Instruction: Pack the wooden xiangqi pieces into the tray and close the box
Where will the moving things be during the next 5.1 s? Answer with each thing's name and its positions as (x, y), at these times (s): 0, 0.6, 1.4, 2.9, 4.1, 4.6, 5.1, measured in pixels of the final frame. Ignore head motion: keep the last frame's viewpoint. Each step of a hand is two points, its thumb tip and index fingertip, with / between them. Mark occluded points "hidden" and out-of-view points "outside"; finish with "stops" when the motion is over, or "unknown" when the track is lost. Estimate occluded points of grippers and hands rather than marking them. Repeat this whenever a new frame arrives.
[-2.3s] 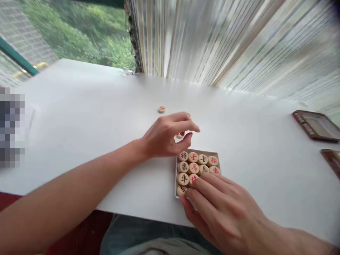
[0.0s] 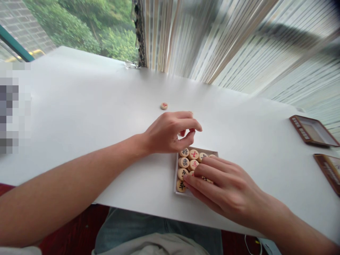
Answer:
right hand: (191, 180)/(185, 182) (189, 180)/(184, 179) (185, 186)/(179, 190) (186, 183)/(189, 182) (187, 178)/(183, 164) (198, 178)/(194, 168) (196, 188)/(198, 190)

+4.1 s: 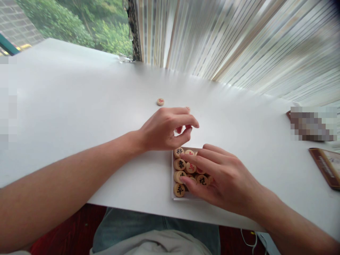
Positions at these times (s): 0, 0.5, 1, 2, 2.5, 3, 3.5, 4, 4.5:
left hand: (187, 127)/(196, 132) (187, 127)/(197, 132) (187, 127)/(197, 132) (187, 127)/(197, 132) (187, 128)/(196, 133) (188, 127)/(196, 130) (170, 98)/(176, 100) (170, 106)/(175, 105) (174, 113)/(176, 113)
right hand: (184, 175)/(179, 161) (195, 175)/(190, 165) (192, 186)/(195, 187) (196, 189)/(192, 197) (190, 192)/(184, 194) (188, 191)/(188, 197) (213, 138)/(212, 146) (194, 117)/(194, 119) (192, 117)/(194, 120)

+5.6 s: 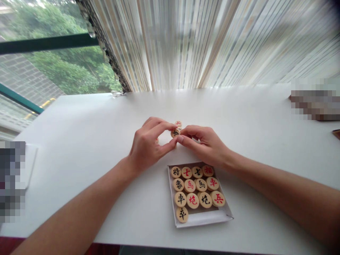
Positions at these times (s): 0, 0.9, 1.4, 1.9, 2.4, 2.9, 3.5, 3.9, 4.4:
left hand: (179, 136)/(178, 130) (185, 145)/(176, 134) (186, 139)/(182, 129) (188, 138)/(184, 131) (183, 135)/(181, 128) (183, 135)/(181, 126) (183, 135)/(184, 130) (186, 141)/(185, 130) (190, 147)/(187, 128)
right hand: (175, 137)/(177, 145) (176, 136)/(182, 146) (177, 135)/(179, 137) (177, 136)/(180, 135) (178, 136)/(180, 134) (179, 132)/(182, 134) (175, 136)/(183, 138) (175, 139)/(183, 137) (179, 142)/(182, 135)

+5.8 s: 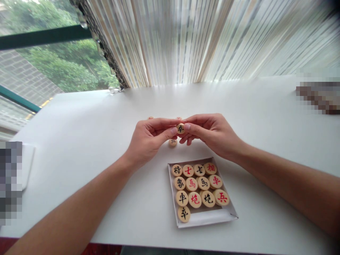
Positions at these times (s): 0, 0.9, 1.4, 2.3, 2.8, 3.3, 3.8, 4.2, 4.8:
left hand: (184, 131)/(182, 122) (183, 129)/(179, 120) (185, 133)/(180, 122) (189, 144)/(188, 131) (191, 148)/(187, 128) (188, 137)/(188, 128) (187, 134)/(187, 127) (185, 133)/(181, 127) (180, 133)/(180, 127)
right hand: (179, 128)/(177, 130) (177, 138)/(176, 121) (182, 129)/(178, 136) (175, 141)/(187, 149) (182, 134)/(186, 146) (181, 137)/(186, 146) (177, 134)/(186, 144) (181, 130)/(182, 137) (180, 145)/(182, 130)

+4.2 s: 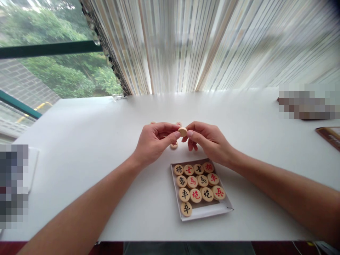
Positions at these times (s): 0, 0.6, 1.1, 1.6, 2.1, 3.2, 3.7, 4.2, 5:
wooden xiangqi piece with black 卒: (182, 132) (186, 134) (190, 140) (192, 143) (197, 165) (188, 210) stops
left hand: (187, 135)/(183, 130) (183, 135)/(183, 131) (194, 144)/(179, 138) (193, 145)/(182, 140) (182, 133)/(180, 134) (182, 136)/(182, 137) stops
right hand: (183, 133)/(184, 139) (183, 145)/(184, 133) (192, 147)/(184, 141) (193, 148)/(186, 146) (199, 172)/(196, 168) (190, 215)/(184, 213) (193, 215)/(189, 221) (192, 217)/(186, 219) (206, 189)/(203, 194)

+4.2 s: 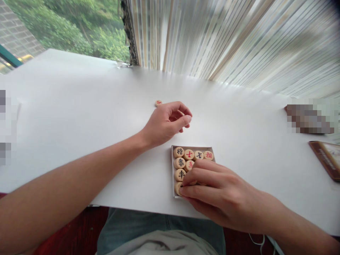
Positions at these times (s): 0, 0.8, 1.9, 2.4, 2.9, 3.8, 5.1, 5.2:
right hand: (187, 195)/(180, 196) (205, 172)/(202, 176) (203, 183)/(220, 184) (191, 184)/(209, 183) (190, 179)/(204, 179) (204, 179)/(217, 180) (204, 179)/(209, 183) (204, 179)/(206, 183)

